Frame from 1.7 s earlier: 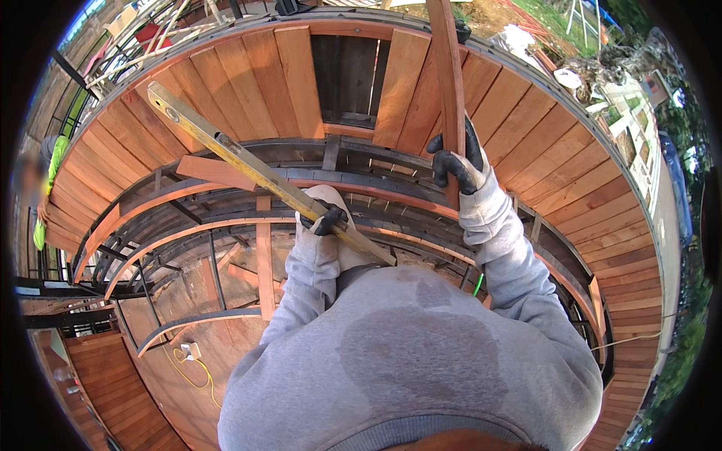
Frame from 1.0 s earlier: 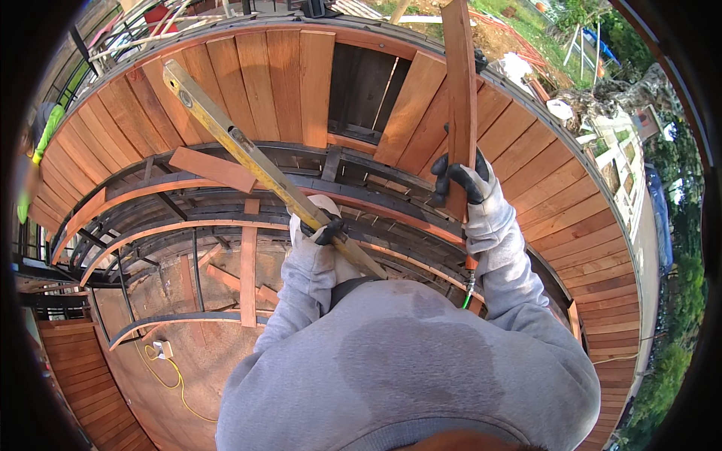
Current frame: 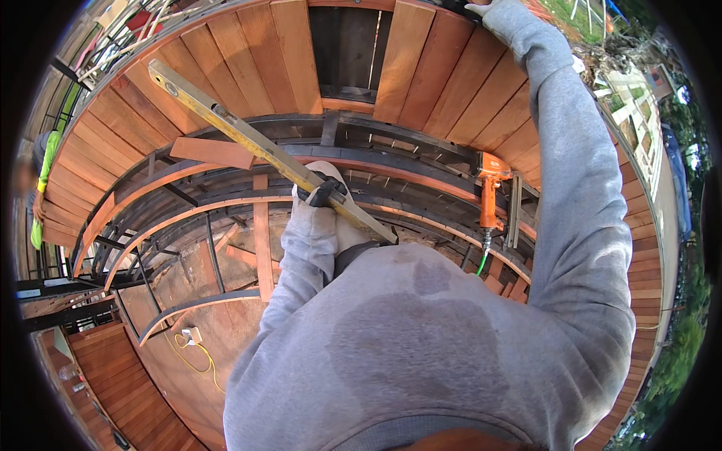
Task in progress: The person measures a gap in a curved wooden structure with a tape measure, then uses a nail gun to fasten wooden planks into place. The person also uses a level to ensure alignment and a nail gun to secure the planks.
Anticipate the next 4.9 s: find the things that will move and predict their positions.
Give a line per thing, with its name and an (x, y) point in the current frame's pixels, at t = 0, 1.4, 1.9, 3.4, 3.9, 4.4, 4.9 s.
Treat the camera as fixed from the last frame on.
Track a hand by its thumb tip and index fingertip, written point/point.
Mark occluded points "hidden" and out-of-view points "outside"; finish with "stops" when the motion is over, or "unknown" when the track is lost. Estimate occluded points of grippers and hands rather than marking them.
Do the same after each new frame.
reddish-brown wooden plank: (479, 3) outside (599, 52) (558, 109) (526, 100) (510, 86) (559, 135)
right hand: (473, 4)/outside (469, 8)/outside (581, 88)/(572, 40) (549, 154)/(541, 113) (524, 137)/(506, 114) (529, 128)/(506, 109) (506, 182)/(506, 149)

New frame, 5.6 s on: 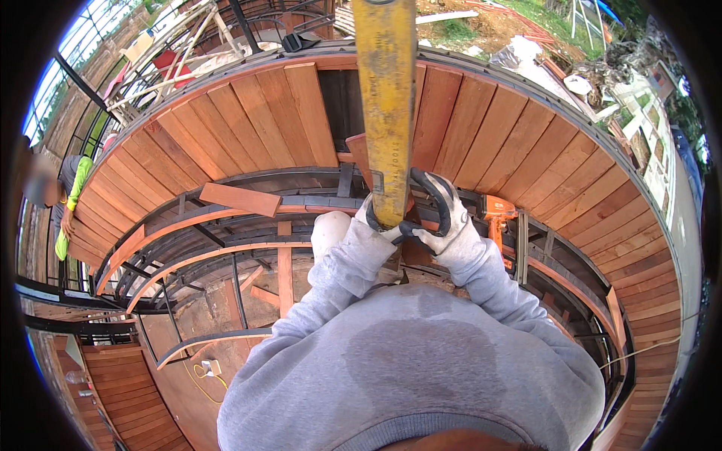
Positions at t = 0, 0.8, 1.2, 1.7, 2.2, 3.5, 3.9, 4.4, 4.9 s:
yellow spirit level: (387, 96) (574, 196) (572, 186) (550, 173) (536, 161) (514, 147) (505, 120) (373, 65) (404, 62)
reddish-brown wooden plank: (361, 158) (362, 103) (374, 109) (384, 110) (393, 111) (393, 111) (391, 111) (380, 110) (380, 110)
left hand: (413, 226)/(404, 198) (360, 118)/(347, 87) (371, 128)/(353, 99) (376, 123)/(371, 97) (377, 149)/(377, 138) (378, 149)/(378, 138) (378, 148)/(375, 136) (327, 144)/(322, 127) (324, 98)/(320, 68)
right hand: (415, 220)/(427, 182) (549, 213)/(548, 193) (537, 209)/(537, 190) (522, 204)/(521, 187) (505, 198)/(503, 183) (482, 199)/(482, 187) (474, 165)/(476, 149) (361, 90)/(362, 71) (381, 107)/(387, 90)

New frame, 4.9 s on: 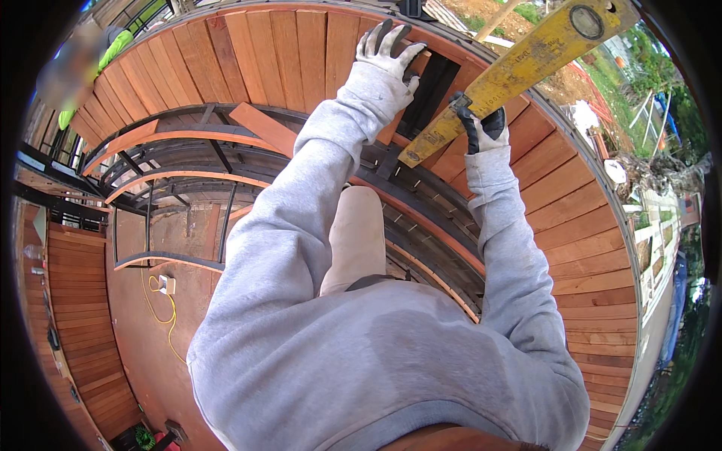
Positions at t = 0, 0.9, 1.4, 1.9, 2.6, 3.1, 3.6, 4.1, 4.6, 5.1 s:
yellow spirit level: (502, 81) (502, 85) (510, 94) (452, 57) (452, 62) (454, 60) (467, 42) (460, 53) (446, 65) (447, 67)
light orange wooden plank: (402, 90) (275, 136) stops
left hand: (411, 74)/(422, 44) (251, 113)/(241, 123) (253, 123)/(237, 127) (418, 142)/(407, 113) (416, 134)/(404, 107) (428, 129)/(410, 98) (420, 144)/(409, 110) (418, 147)/(406, 116) (400, 136)/(400, 123) (412, 149)/(404, 121)
right hand: (462, 109)/(473, 96) (467, 118)/(480, 99) (473, 119)/(484, 101) (459, 58)/(466, 44) (472, 43)/(468, 28) (504, 53)/(514, 34) (480, 109)/(494, 79) (503, 109)/(517, 79) (500, 110)/(508, 83) (490, 111)/(503, 82)

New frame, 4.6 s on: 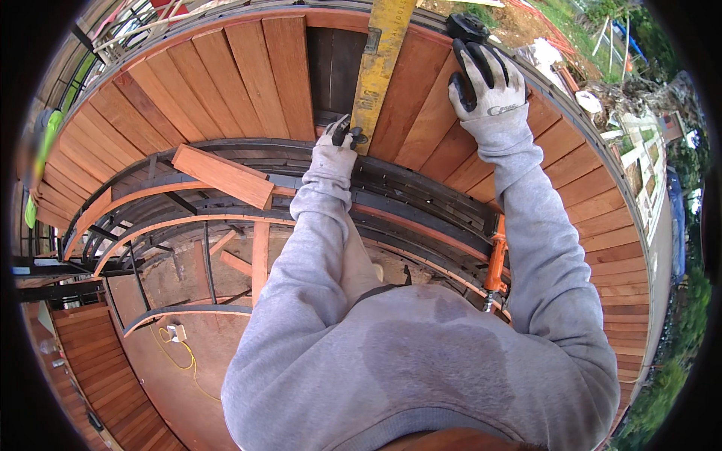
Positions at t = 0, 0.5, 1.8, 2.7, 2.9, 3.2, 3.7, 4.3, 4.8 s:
yellow spirit level: (384, 39) (385, 41) (394, 19) (394, 19) (394, 20) (393, 21) (394, 30) stops
left hand: (350, 133)/(348, 119) (368, 144)/(350, 115) (367, 148)/(353, 113) stops
right hand: (458, 83)/(461, 49) (446, 86)/(454, 49) (445, 88)/(446, 48) (444, 88)/(447, 48) (445, 88)/(447, 48) (444, 88)/(448, 48) (437, 88)/(450, 46) stops

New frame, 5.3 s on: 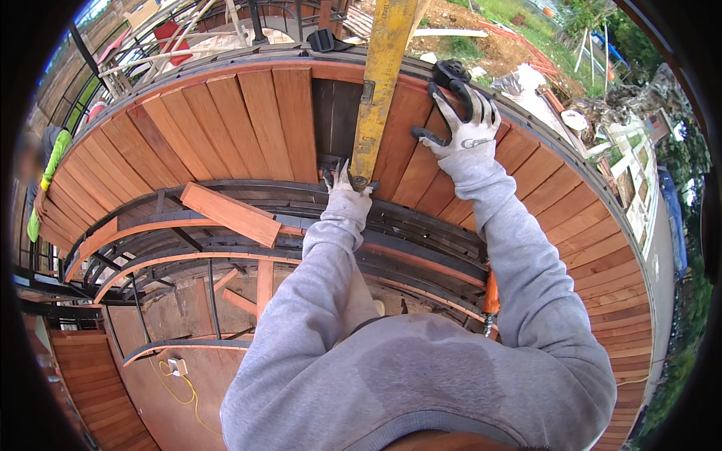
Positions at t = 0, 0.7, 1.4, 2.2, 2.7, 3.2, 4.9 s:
yellow spirit level: (379, 81) (380, 70) (383, 64) (380, 74) (382, 70) (385, 65) (386, 62)
left hand: (369, 186)/(350, 158) (375, 174)/(361, 158) (383, 149)/(377, 131) (385, 148)/(375, 131) (385, 148)/(369, 128) (378, 150)/(353, 120) (382, 148)/(359, 120)

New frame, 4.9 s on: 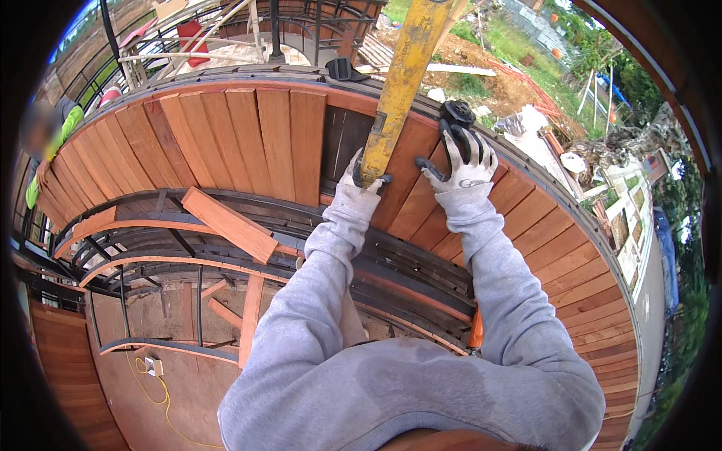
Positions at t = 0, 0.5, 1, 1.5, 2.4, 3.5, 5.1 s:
yellow spirit level: (397, 96) (396, 93) (393, 105) (389, 107) (383, 102) (389, 121) (389, 121)
reddish-brown wooden plank: (407, 169) (407, 169) (407, 169) (407, 169) (390, 212) (254, 330) outside
left hand: (384, 180)/(364, 150) (384, 179)/(364, 149) (384, 180)/(366, 151) (378, 180)/(360, 150) (353, 195)/(344, 170) (280, 353)/(258, 339) outside
right hand: (424, 164)/(444, 129) (422, 164)/(444, 127) (424, 166)/(444, 129) (419, 165)/(436, 126) (408, 216)/(418, 190) (359, 276)/(365, 247) (363, 290)/(364, 259)

